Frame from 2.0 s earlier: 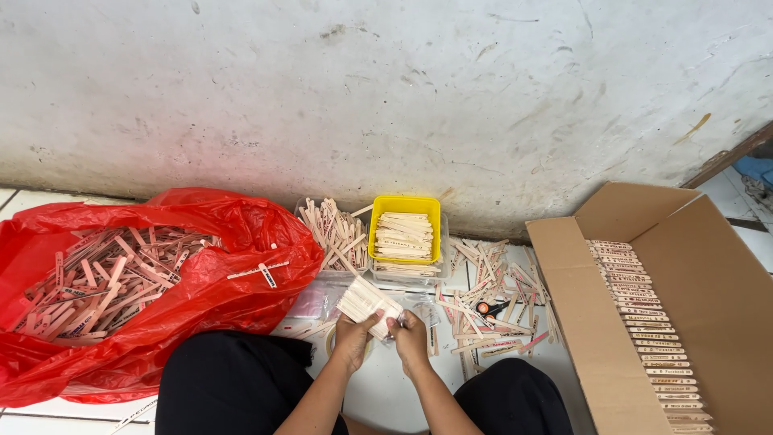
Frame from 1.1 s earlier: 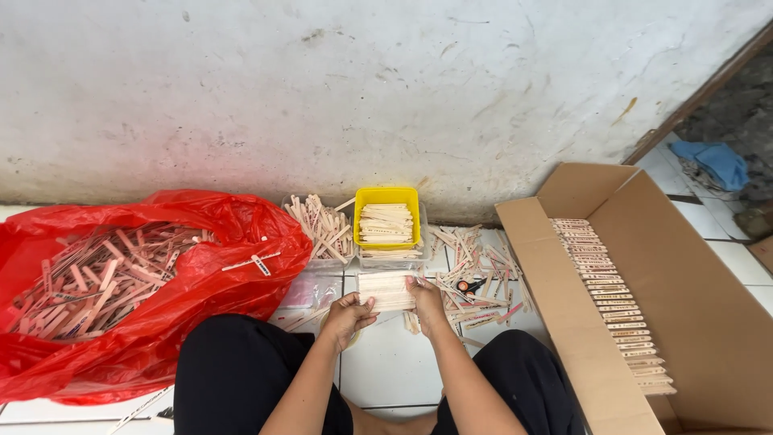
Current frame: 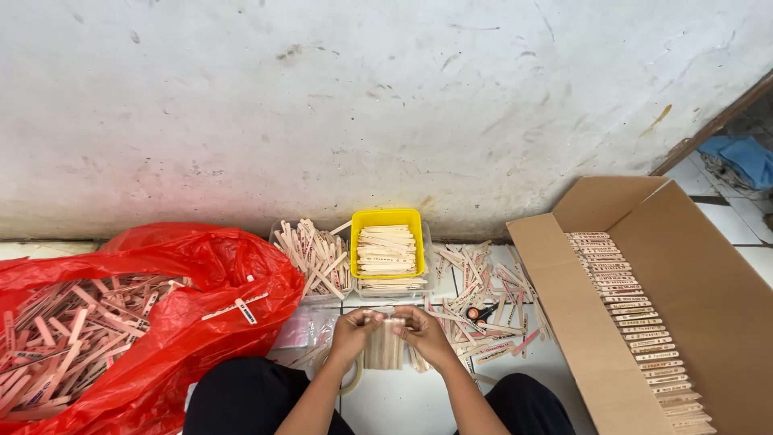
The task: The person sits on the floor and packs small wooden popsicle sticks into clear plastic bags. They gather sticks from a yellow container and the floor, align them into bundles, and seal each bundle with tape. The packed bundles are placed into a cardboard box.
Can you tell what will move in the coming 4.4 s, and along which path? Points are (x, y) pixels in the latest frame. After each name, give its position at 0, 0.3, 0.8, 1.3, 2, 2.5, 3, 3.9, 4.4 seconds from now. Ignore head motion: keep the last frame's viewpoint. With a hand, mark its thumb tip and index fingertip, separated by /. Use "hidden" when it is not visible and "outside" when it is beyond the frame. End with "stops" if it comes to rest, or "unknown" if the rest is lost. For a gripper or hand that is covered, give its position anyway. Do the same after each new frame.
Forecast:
left hand: (383, 316)/(384, 315) (383, 315)/(384, 315) (383, 324)/(379, 318) (387, 330)/(382, 320) (380, 324)/(378, 315) (394, 335)/(389, 321) (391, 334)/(384, 320) (378, 317)/(382, 312) (374, 318)/(380, 315)
right hand: (392, 328)/(392, 312) (392, 321)/(396, 324) (392, 318)/(395, 314) (401, 311)/(400, 314) (393, 327)/(393, 324) (391, 326)/(388, 317) (388, 329)/(388, 318) (392, 315)/(392, 315) (396, 311)/(392, 311)

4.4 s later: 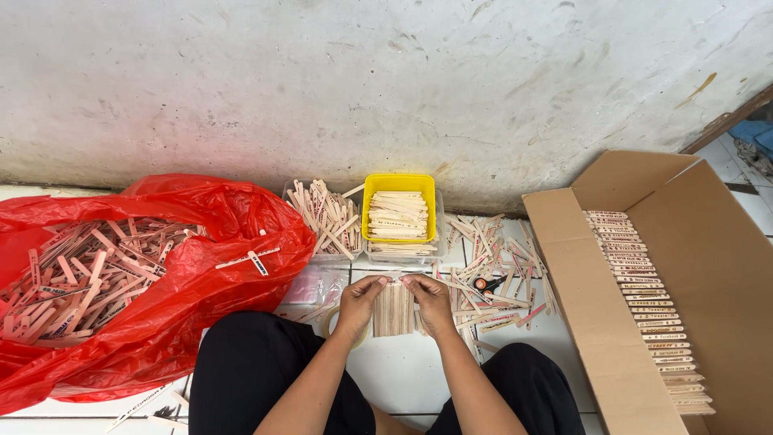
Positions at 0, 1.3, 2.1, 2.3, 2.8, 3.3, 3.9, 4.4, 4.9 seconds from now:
clear plastic bag of wooden popsicle sticks: (394, 308) (390, 294) (399, 281) (392, 281) (378, 290) (377, 285) (378, 287) (378, 288) (385, 292)
left hand: (384, 279)/(390, 277) (398, 301)/(392, 292) (382, 279)/(383, 268) (370, 272)/(373, 266) (363, 269)/(359, 274) (378, 275)/(366, 265) (381, 279)/(371, 267) (382, 281)/(371, 269) (383, 280)/(379, 275)
right hand: (406, 274)/(402, 274) (409, 275)/(408, 270) (418, 271)/(423, 257) (414, 272)/(420, 270) (397, 284)/(408, 296) (404, 282)/(407, 284) (400, 283)/(400, 269) (399, 283)/(401, 281) (408, 277)/(422, 261)

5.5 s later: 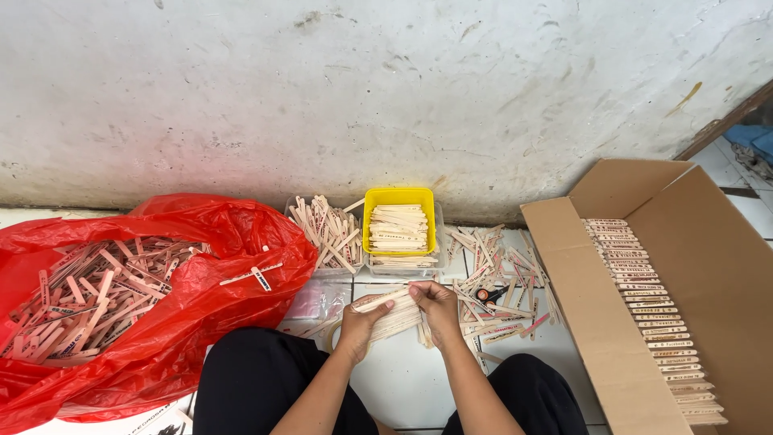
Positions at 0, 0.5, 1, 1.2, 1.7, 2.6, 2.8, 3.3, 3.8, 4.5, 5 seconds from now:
clear plastic bag of wooden popsicle sticks: (390, 312) (385, 308) (394, 304) (393, 304) (390, 304) (392, 305) (385, 297) (401, 302) (403, 302) (356, 294) (347, 292)
left hand: (394, 303)/(388, 294) (387, 298)/(380, 294) (390, 299)/(381, 293) (390, 298)/(379, 289) (388, 297)/(375, 292) (402, 305)/(383, 291) (381, 291)/(368, 287) (399, 300)/(398, 300) (397, 298)/(401, 297) (347, 281)/(352, 279) (356, 275)/(349, 282)
right hand: (409, 289)/(410, 284) (412, 294)/(411, 288) (420, 286)/(419, 284) (420, 285)/(418, 288) (415, 291)/(414, 288) (417, 285)/(414, 281) (409, 300)/(415, 295) (403, 299)/(406, 288) (406, 299)/(408, 285) (414, 307)/(414, 296) (447, 293)/(449, 289)

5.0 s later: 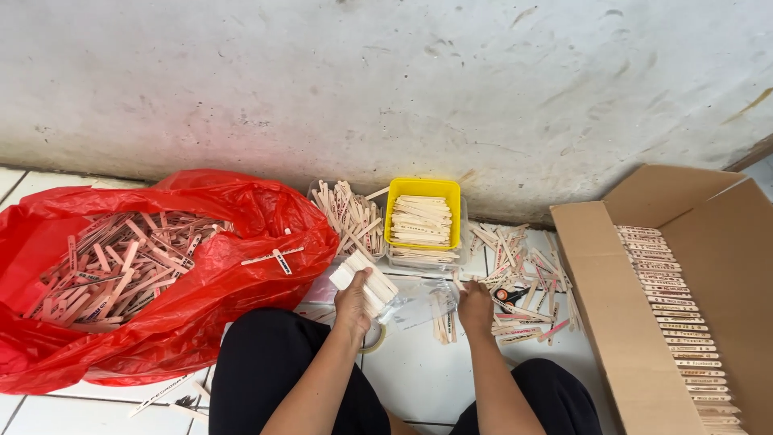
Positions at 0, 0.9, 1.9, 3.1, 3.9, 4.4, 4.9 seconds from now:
left hand: (374, 266)/(366, 273) (367, 272)/(362, 270) (368, 273)/(359, 269) (378, 278)/(370, 272) (390, 289)/(382, 278) (388, 289)/(376, 273) (395, 293)/(387, 282)
right hand: (463, 291)/(465, 287) (394, 321)/(392, 316) (396, 326)/(390, 315) (406, 323)/(402, 310) (401, 322)/(397, 313) (402, 324)/(404, 325) (400, 321)/(397, 316)

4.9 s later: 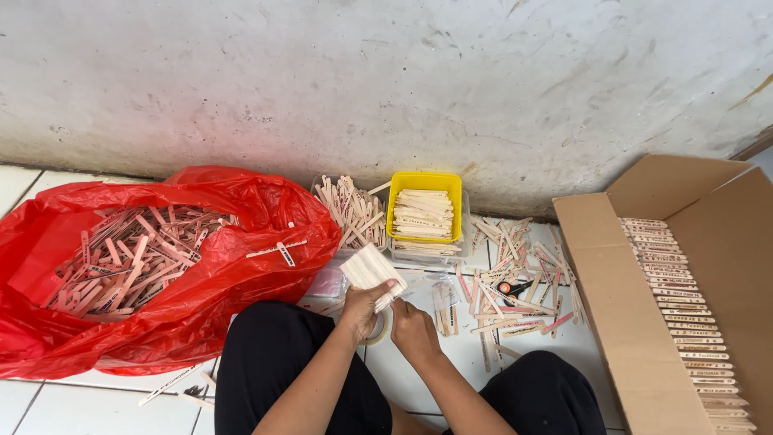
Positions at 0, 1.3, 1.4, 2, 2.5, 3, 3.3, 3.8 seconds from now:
left hand: (394, 282)/(387, 272) (370, 264)/(363, 255) (365, 261)/(361, 257) (384, 271)/(373, 260) (383, 268)/(374, 258) (370, 257)/(367, 260) (381, 262)/(373, 262) (362, 261)/(368, 254)
right hand: (400, 310)/(397, 306) (398, 309)/(397, 309) (396, 312)/(397, 313) (390, 311)/(393, 316) (393, 310)/(394, 313) (385, 304)/(392, 311) (387, 305)/(392, 308) (395, 299)/(400, 286)

